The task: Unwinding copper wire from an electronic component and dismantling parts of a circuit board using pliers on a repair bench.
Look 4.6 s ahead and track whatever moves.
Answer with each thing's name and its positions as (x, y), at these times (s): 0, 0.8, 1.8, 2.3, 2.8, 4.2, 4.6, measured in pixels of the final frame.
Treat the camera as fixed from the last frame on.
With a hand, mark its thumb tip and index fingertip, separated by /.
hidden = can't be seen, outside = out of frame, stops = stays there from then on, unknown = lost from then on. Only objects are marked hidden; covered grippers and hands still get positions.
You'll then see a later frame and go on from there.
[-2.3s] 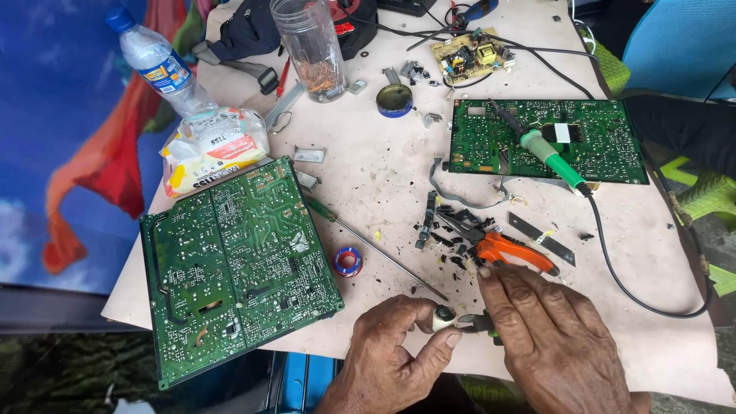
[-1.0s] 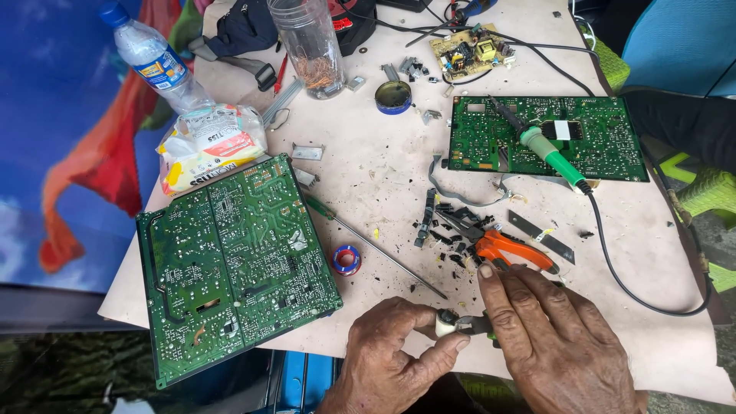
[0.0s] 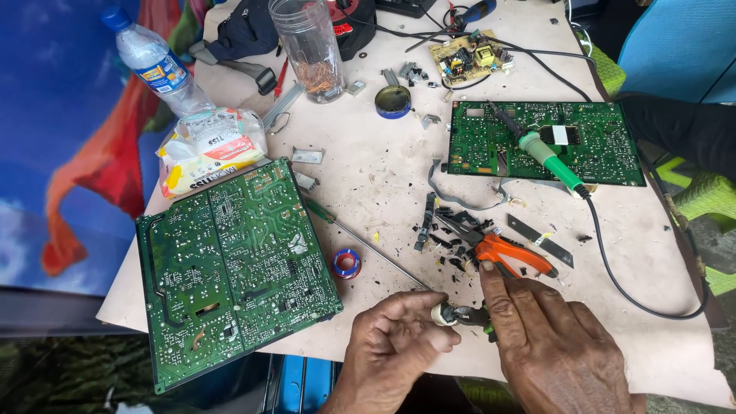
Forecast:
small tape-wrapped transformer coil: (443, 314) (436, 314) (428, 316) (419, 306) (404, 291) (437, 292) (433, 291)
green and black cutting pliers: (480, 320) (471, 319) (468, 320) (457, 301) (437, 292) (439, 236) (439, 236)
snap-off knife blade with yellow tape: (541, 239) (541, 239) (541, 239) (541, 239) (541, 239) (577, 276) (523, 293)
left hand: (445, 333)/(442, 299) (443, 328)/(427, 306) (432, 328)/(419, 315) (420, 316)/(416, 293) (408, 303)/(400, 288) (441, 306)/(434, 284) (441, 307)/(428, 282)
right hand: (525, 306)/(491, 259) (500, 305)/(480, 262) (494, 309)/(478, 264) (462, 321)/(463, 278) (424, 311)/(447, 268) (563, 273)/(551, 276) (522, 316)/(518, 281)

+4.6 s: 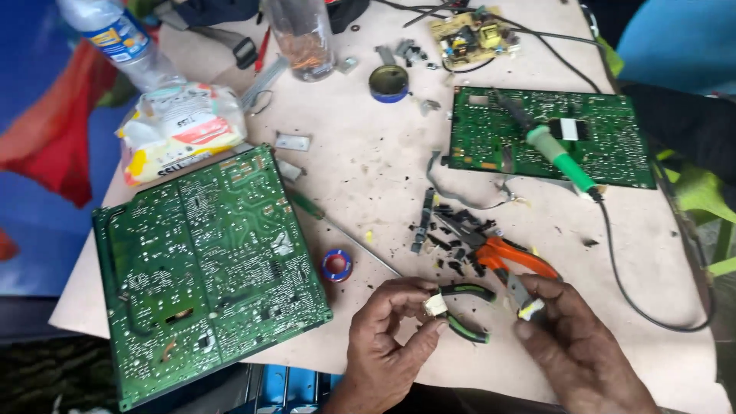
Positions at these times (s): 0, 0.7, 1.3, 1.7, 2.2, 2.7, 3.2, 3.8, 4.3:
small tape-wrapped transformer coil: (435, 305) (428, 313) (414, 316) (457, 323) (453, 323) (454, 324) (452, 324) (454, 318) (452, 319)
snap-off knife blade with yellow tape: (526, 302) (482, 352) (476, 296) (492, 358) (483, 359) (477, 354) stops
left hand: (442, 323)/(429, 296) (436, 322)/(433, 298) (429, 333)/(410, 305) (469, 331)/(459, 309) (466, 329)/(456, 310) (467, 330)/(457, 309) (461, 336)/(455, 308) (461, 327)/(454, 308) (461, 324)/(457, 312)
right hand: (524, 327)/(520, 287) (483, 353)/(478, 312) (470, 298)/(465, 274) (490, 357)/(488, 335) (490, 358)/(476, 338) (497, 342)/(480, 321) (485, 348)/(475, 321) (489, 344)/(488, 324) (484, 346)/(482, 326)

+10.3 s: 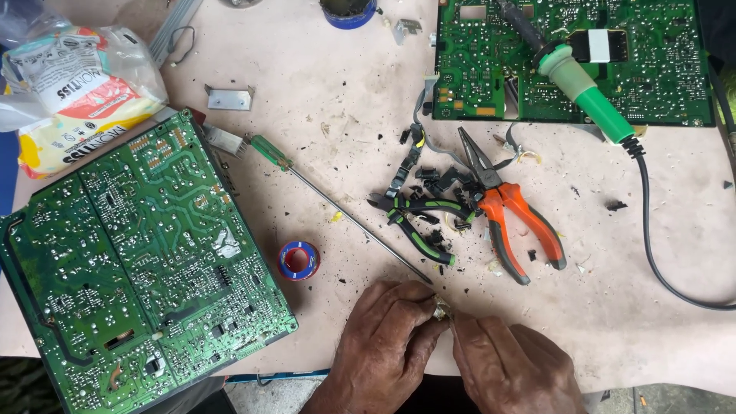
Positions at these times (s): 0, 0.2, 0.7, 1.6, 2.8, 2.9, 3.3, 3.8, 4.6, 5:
small tape-wrapped transformer coil: (439, 310) (441, 310) (442, 310) (442, 340) (478, 366) (479, 366) (471, 341) (466, 369) (465, 384) (465, 379)
snap-off knife blade with yellow tape: (450, 320) (450, 318) (451, 311) hidden (591, 247) stops
left hand: (444, 316)/(437, 310) (444, 316)/(438, 309) (444, 319)/(442, 311) (444, 360)/(430, 339) (479, 386)/(483, 378) (479, 393)/(482, 385) outside/(466, 359) (476, 403)/(477, 372) outside/(467, 374) (483, 407)/(481, 366)
right hand: (463, 322)/(460, 308) (462, 317)/(458, 307) (461, 312)/(462, 314) (548, 257)/(553, 251) (490, 361)/(488, 343) (493, 358)/(490, 348) (489, 354)/(496, 345) (486, 367)/(497, 364) (507, 392)/(503, 377) (512, 378)/(489, 355)

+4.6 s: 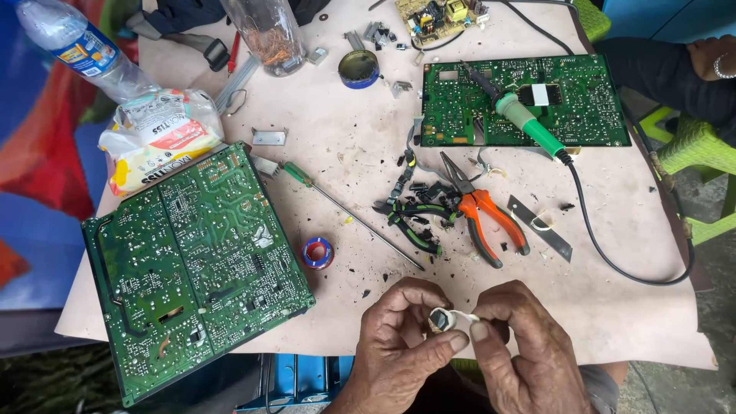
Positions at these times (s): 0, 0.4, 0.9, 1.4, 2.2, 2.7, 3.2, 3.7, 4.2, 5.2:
small tape-wrapped transformer coil: (442, 320) (442, 317) (434, 306) (432, 313) (426, 304) (430, 319) (422, 304) (429, 310) (429, 308) (408, 285)
strip of white insulating tape: (463, 321) (463, 318) (454, 317) (457, 305) (452, 304) (535, 280) hidden hidden hidden hidden
left hand: (462, 334)/(442, 310) (453, 327)/(452, 303) (443, 320)/(440, 296) (427, 322)/(444, 297) (438, 310)/(444, 288) (429, 323)/(444, 305) (421, 314)/(427, 295) (430, 314)/(435, 293) (433, 320)/(431, 292) (410, 301)/(396, 283)
right hand: (474, 326)/(472, 317) (478, 315)/(462, 304) (462, 317)/(455, 312) (476, 299)/(470, 293) (479, 303)/(476, 293) (541, 268)/(542, 262) (460, 304)/(447, 272) (447, 313)/(439, 304) (453, 313)/(452, 302) (437, 342)/(442, 334)

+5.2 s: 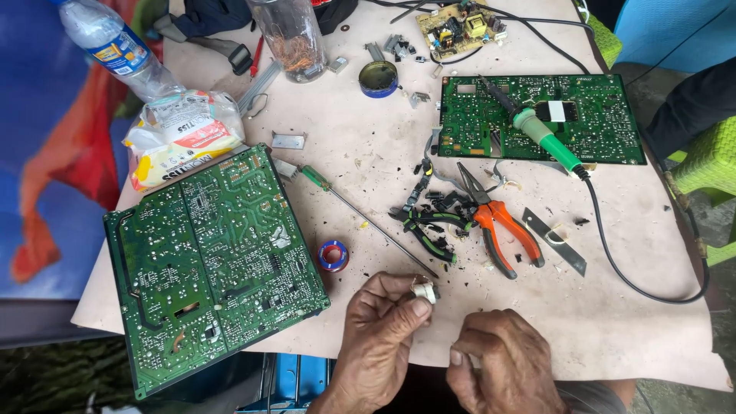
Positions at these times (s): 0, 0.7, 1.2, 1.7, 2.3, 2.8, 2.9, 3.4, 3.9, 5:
small tape-wrapped transformer coil: (425, 292) (434, 300) (443, 310) (444, 311) (442, 308) (451, 316) (454, 317) (452, 319) (448, 316) (449, 324)
left hand: (427, 308)/(413, 289) (442, 319)/(426, 295) (444, 318)/(439, 306) (441, 322)/(437, 310) (439, 322)/(442, 312) (448, 332)/(458, 334) (450, 335)/(462, 339) (447, 334)/(437, 313) (442, 327)/(445, 304) (451, 334)/(451, 312)
right hand: (453, 349)/(459, 341) (471, 328)/(475, 325) (457, 330)/(456, 308) (456, 331)/(459, 312) (459, 322)/(458, 301) (471, 315)/(463, 305) (474, 315)/(463, 308) (466, 328)/(459, 310) (462, 333)/(454, 302) (477, 329)/(477, 324)

